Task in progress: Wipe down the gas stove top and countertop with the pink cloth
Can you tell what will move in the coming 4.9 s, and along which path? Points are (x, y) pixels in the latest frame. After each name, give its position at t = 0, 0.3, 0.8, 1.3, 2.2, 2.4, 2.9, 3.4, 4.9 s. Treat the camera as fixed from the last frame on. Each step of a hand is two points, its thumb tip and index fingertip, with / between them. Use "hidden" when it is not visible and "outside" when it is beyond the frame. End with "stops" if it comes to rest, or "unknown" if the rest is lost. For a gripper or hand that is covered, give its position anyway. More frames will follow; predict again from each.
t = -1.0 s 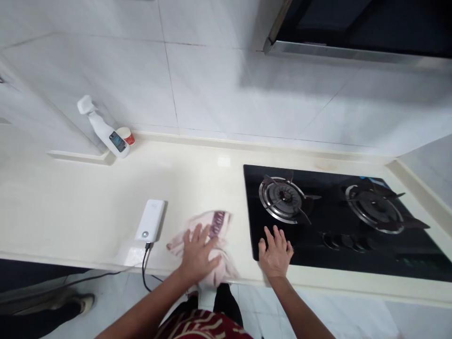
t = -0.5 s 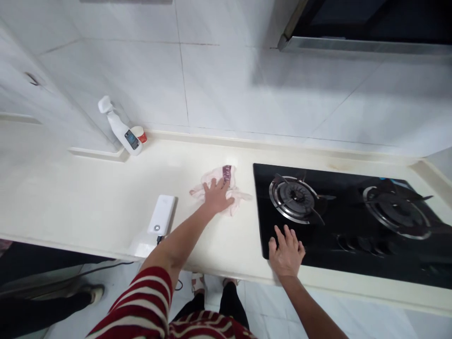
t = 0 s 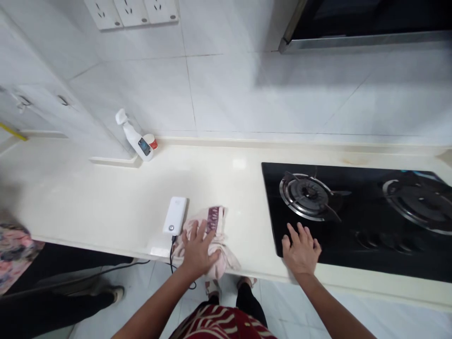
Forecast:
pink cloth: (208, 240) (212, 208) (220, 248) (252, 184) (270, 214) (276, 235) (280, 225) outside (311, 145)
left hand: (218, 249)/(215, 231) (224, 216)/(218, 202) (225, 268)/(233, 251) (255, 182)/(253, 177) (283, 230)/(285, 221) (285, 255)/(290, 242) (233, 229)/(235, 222) (235, 230)/(237, 223) (233, 233)/(238, 226)
right hand: (286, 236)/(289, 225) (287, 235)/(288, 223) (287, 233)/(287, 221) (285, 234)/(285, 221) (294, 235)/(293, 225) (302, 235)/(300, 226) (262, 236)/(262, 218) (438, 322)/(448, 327) (321, 133)/(320, 133)

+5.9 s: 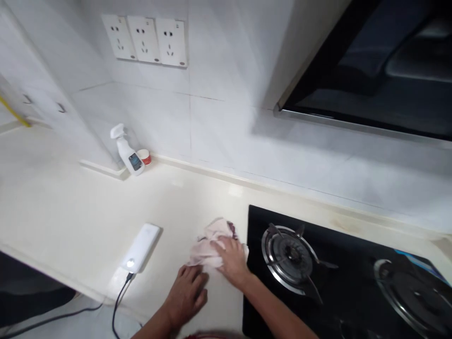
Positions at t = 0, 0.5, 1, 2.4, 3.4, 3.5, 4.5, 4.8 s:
pink cloth: (218, 244) (208, 204) (218, 212) (230, 237) (186, 300) (188, 292) (188, 288) (171, 294)
left hand: (202, 290)/(208, 279) (201, 291)/(206, 279) (180, 284)/(186, 278) (177, 282)/(178, 274) (183, 330)/(188, 299) (190, 336)/(194, 296) (187, 318)/(188, 292) (167, 318)/(167, 289)
right hand: (215, 264)/(210, 243) (196, 212)/(203, 197) (220, 223)/(220, 208) (220, 253)/(227, 233) (267, 309)/(274, 295) (266, 312)/(275, 297) stops

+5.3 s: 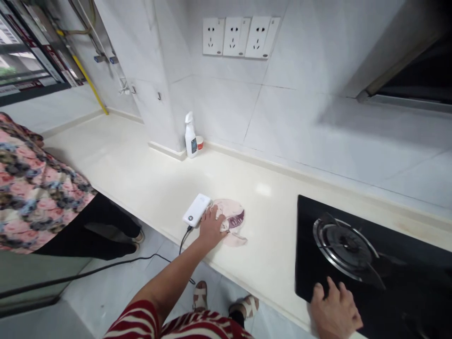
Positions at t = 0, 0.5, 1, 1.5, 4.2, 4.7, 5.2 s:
pink cloth: (227, 220) (207, 215) (253, 271) (251, 242) (268, 218) (215, 208) (198, 235)
white power bank: (196, 209) (180, 201) stops
left hand: (226, 232)/(224, 218) (204, 227)/(203, 215) (253, 298)/(252, 275) (241, 228)/(244, 228) (275, 228)/(271, 216) (219, 217)/(215, 207) (202, 241)/(200, 229)

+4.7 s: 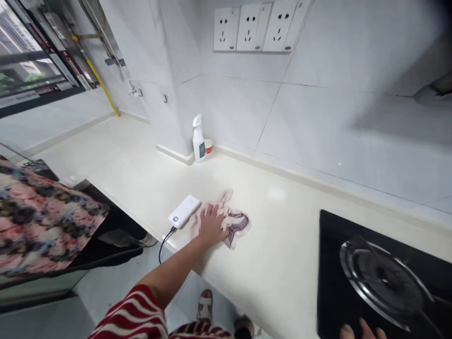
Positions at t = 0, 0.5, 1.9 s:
pink cloth: (223, 220) (204, 250) (206, 241)
left hand: (227, 231)/(224, 219) (208, 257)/(206, 244) (213, 244)/(212, 230)

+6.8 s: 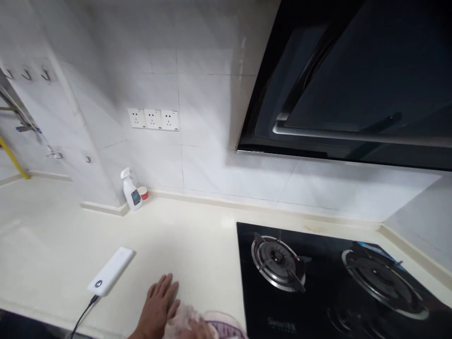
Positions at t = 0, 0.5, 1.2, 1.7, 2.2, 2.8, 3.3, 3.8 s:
pink cloth: hidden hidden (231, 297) (227, 246) (194, 272) (224, 270) (200, 225) (174, 266)

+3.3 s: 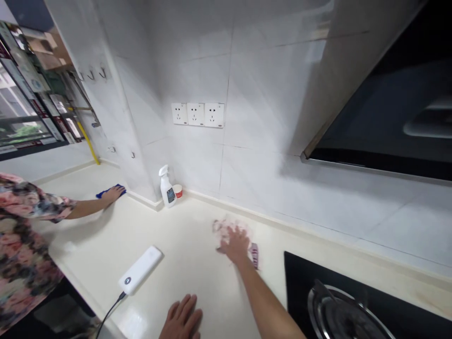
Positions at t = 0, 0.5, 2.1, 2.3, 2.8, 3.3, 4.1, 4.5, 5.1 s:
pink cloth: (234, 239) (201, 285) (190, 276) (165, 316) (169, 286) (230, 304) (186, 285) (201, 241) (203, 334)
left hand: (192, 330)/(201, 312) (195, 329)/(202, 309) (201, 289)/(205, 273) outside/(183, 321) (192, 283)/(189, 267) outside/(262, 328) (198, 299)/(199, 279) (222, 242)/(217, 232) outside
right hand: (224, 242)/(231, 230) (217, 310)/(216, 286) (280, 331)/(283, 316) (280, 332)/(283, 316) outside/(276, 334) outside outside unknown

